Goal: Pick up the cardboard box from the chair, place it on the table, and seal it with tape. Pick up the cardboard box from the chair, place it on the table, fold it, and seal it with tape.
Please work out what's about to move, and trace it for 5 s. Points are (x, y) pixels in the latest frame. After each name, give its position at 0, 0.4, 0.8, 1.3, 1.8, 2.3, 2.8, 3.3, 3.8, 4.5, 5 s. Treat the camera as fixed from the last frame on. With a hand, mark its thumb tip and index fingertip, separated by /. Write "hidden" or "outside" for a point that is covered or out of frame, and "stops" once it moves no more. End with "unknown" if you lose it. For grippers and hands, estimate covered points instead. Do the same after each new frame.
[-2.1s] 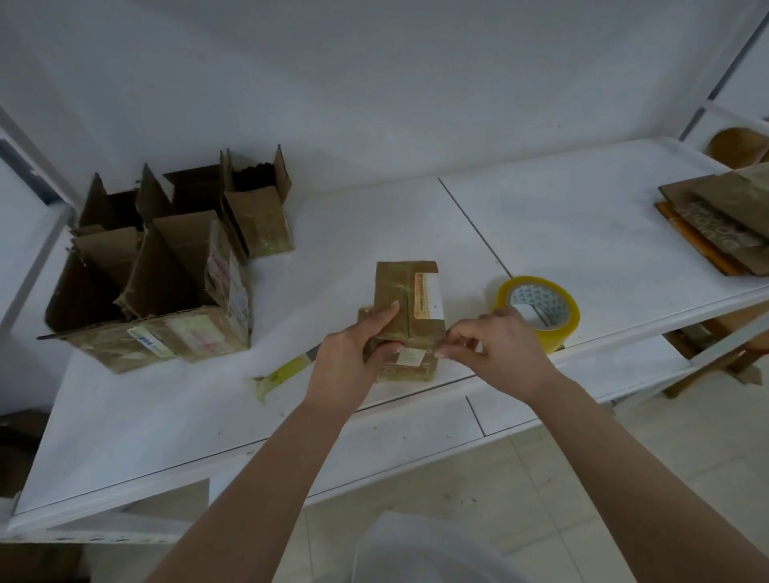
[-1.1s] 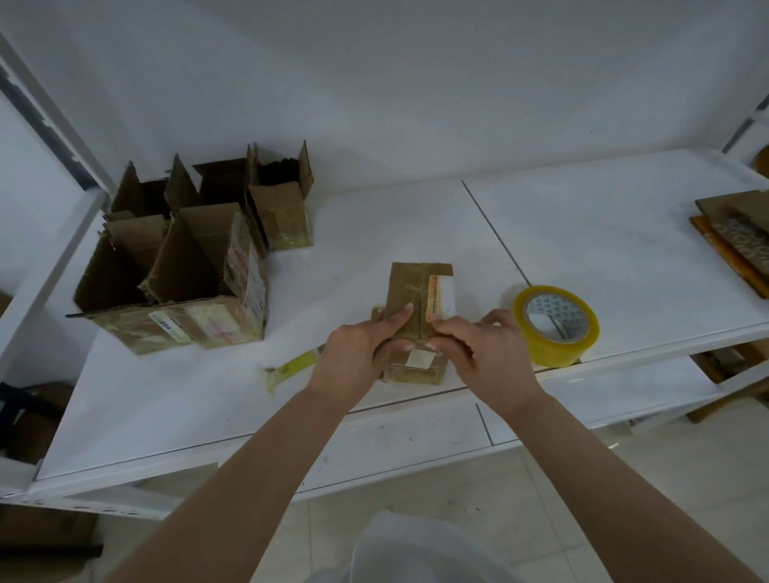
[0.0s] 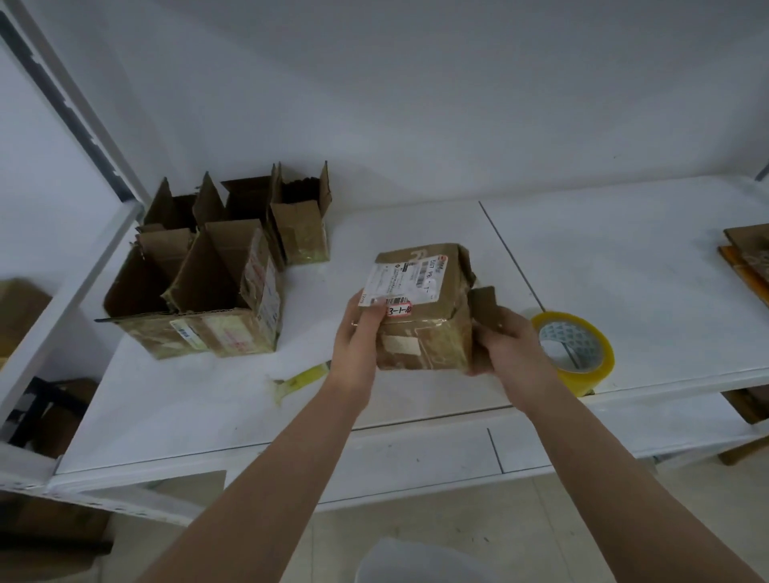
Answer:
small worn cardboard box: (421, 308) (427, 333) (424, 324) (426, 330) (425, 326) (418, 301) (370, 222) (348, 214) (348, 206) stops
left hand: (384, 300)/(384, 291) (443, 306)/(396, 297) (375, 301)/(381, 310) (381, 289)/(396, 285) (433, 363)/(407, 290) (430, 320)/(384, 268) (327, 250)/(321, 226) (310, 240)/(307, 219) (528, 255)/(530, 232) outside outside
right hand: (466, 318)/(462, 317) (439, 315)/(451, 297) (446, 315)/(452, 287) (431, 354)/(441, 358) (428, 328)/(428, 270) (438, 304)/(451, 307) (392, 215)/(392, 228) (371, 202)/(382, 217) (565, 242)/(577, 235) outside outside

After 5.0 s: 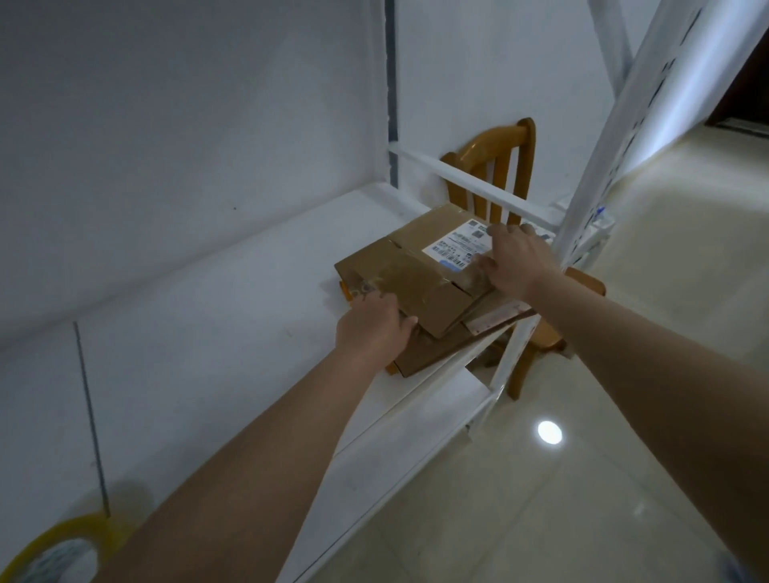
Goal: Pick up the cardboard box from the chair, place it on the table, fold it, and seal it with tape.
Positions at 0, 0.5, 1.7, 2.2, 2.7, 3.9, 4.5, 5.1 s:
cardboard box with white and blue label: (423, 264) (428, 268) (82, 392) outside outside outside outside outside
left hand: (412, 312)/(391, 309) (427, 314)/(392, 318) outside outside outside outside unknown
right hand: (477, 255)/(491, 230) (458, 277)/(503, 228) (194, 274)/(228, 302) outside outside outside outside outside

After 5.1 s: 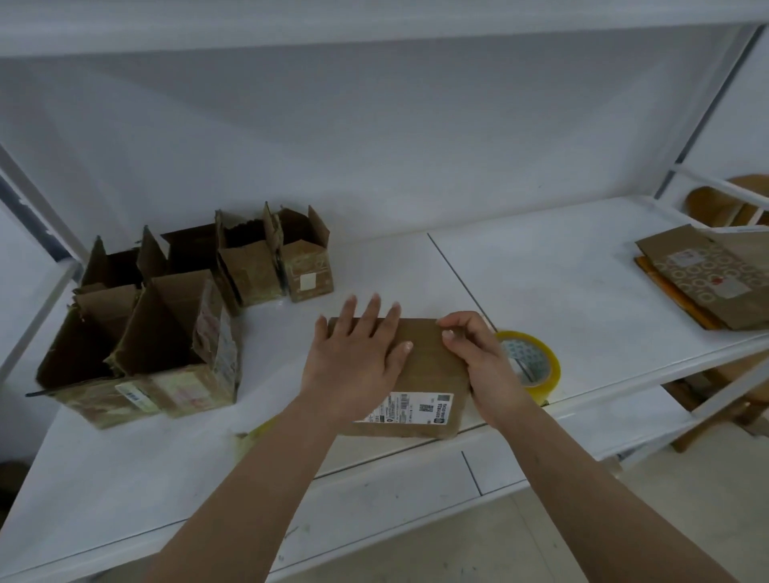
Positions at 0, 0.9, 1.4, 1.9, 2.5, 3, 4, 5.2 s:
yellow tape roll: (525, 367) (516, 367) (457, 325) (433, 313) (427, 313) (435, 311) (389, 312) (553, 344)
left hand: (406, 338)/(395, 296) (406, 339)/(393, 297) (402, 339)/(392, 302) (336, 299)/(360, 292) (368, 281)/(354, 327) (323, 295)/(315, 332) (321, 354)/(320, 398) (396, 384)/(362, 296)
right hand: (442, 333)/(439, 328) (522, 390)/(504, 367) (444, 303)/(438, 305) (411, 291)/(406, 293) (405, 299)/(404, 303) (406, 262)/(408, 288) (348, 261)/(380, 288) (485, 304)/(533, 324)

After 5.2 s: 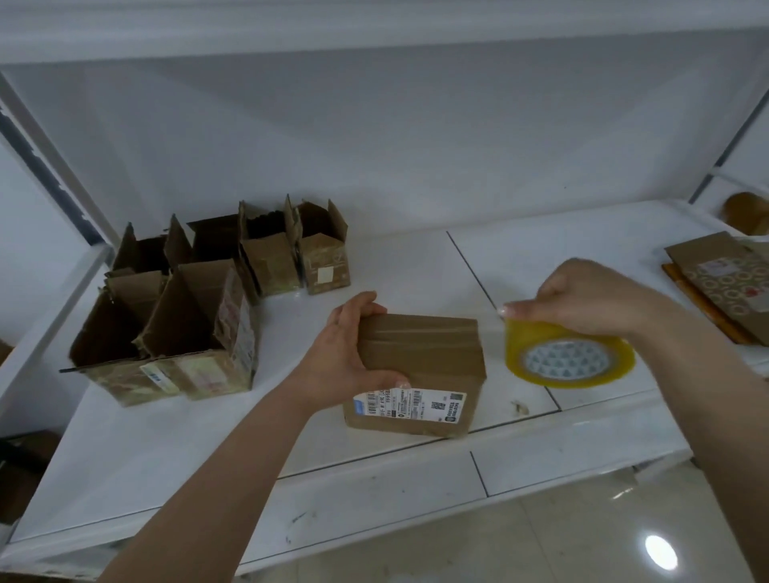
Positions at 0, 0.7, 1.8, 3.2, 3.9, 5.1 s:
cardboard box with white and blue label: (416, 373) (413, 379) (413, 379) (395, 370) (390, 383) (399, 355)
yellow tape roll: (568, 351) (526, 396) (524, 396) (584, 420) (570, 402) (553, 398)
yellow utility knife: hidden hidden (428, 287) (494, 299) (488, 347) (321, 353)
left hand: (407, 382)/(377, 293) (377, 339)/(382, 304) (418, 273)/(425, 310) (491, 321)/(473, 311) (479, 370)/(457, 357) (349, 334)/(337, 371)
right hand: (500, 308)/(549, 330) (481, 345)/(505, 374) (482, 343)/(503, 372) (547, 349)/(537, 361) (544, 330)/(528, 339) (489, 341)/(500, 348)

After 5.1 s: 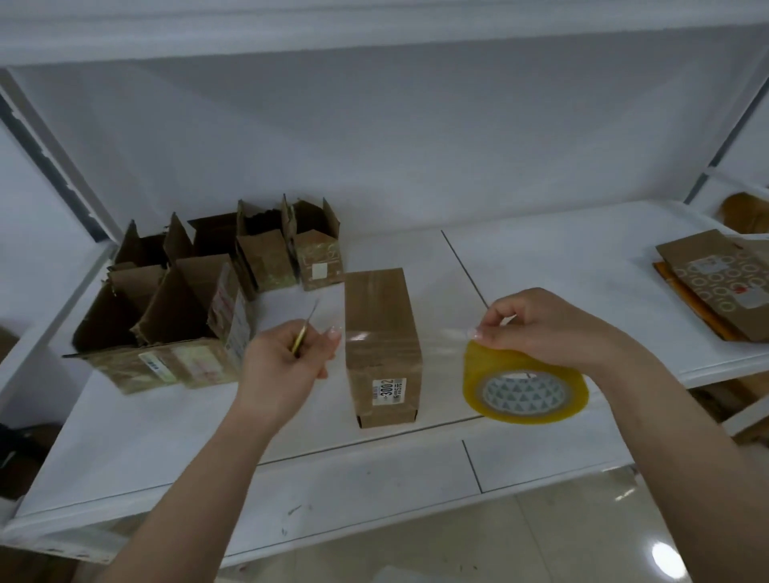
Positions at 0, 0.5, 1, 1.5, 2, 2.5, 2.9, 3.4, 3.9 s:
yellow tape roll: (524, 382) (492, 391) (471, 402) (466, 405) (504, 401) (514, 422) (520, 447) (514, 411) (528, 395)
yellow utility knife: (300, 335) (308, 364) (326, 382) (421, 307) (435, 339) (445, 339) (425, 313) (417, 304) (437, 314)
left hand: (332, 321)/(321, 356) (331, 350)/(328, 383) (348, 362)/(347, 400) (432, 298)/(427, 338) (445, 331)/(420, 366) (446, 337)/(419, 360) (417, 340)/(411, 340) (416, 332)/(390, 300) (452, 339)/(424, 302)
right hand: (464, 328)/(476, 336) (437, 347)/(456, 353) (422, 358)/(434, 364) (438, 363)/(431, 366) (463, 358)/(449, 360) (466, 361)/(457, 368) (477, 386)/(469, 399) (485, 352)/(473, 361) (497, 333)/(487, 341)

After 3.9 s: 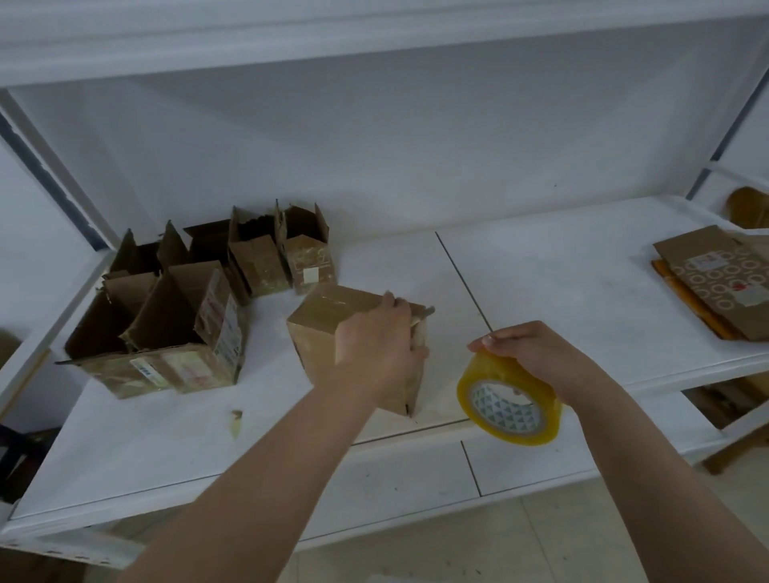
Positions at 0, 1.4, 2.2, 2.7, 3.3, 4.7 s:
cardboard box with white and blue label: (354, 346) (357, 332) (357, 332) (353, 324) (353, 321) (365, 323)
yellow tape roll: (508, 398) (473, 363) (446, 368) (436, 381) (412, 386) (468, 420)
yellow utility knife: (418, 317) (269, 314) (301, 365) (280, 341) (379, 291) (379, 304)
left hand: (433, 342)/(406, 306) (308, 310)/(288, 339) (322, 349)/(319, 382) (316, 331)/(297, 356) (384, 285)/(374, 320) (381, 331)/(367, 325)
right hand: (479, 336)/(467, 344) (426, 311)/(431, 313) (394, 330)/(417, 339) (386, 331)/(404, 344) (400, 352)/(390, 347) (437, 358)/(425, 368)

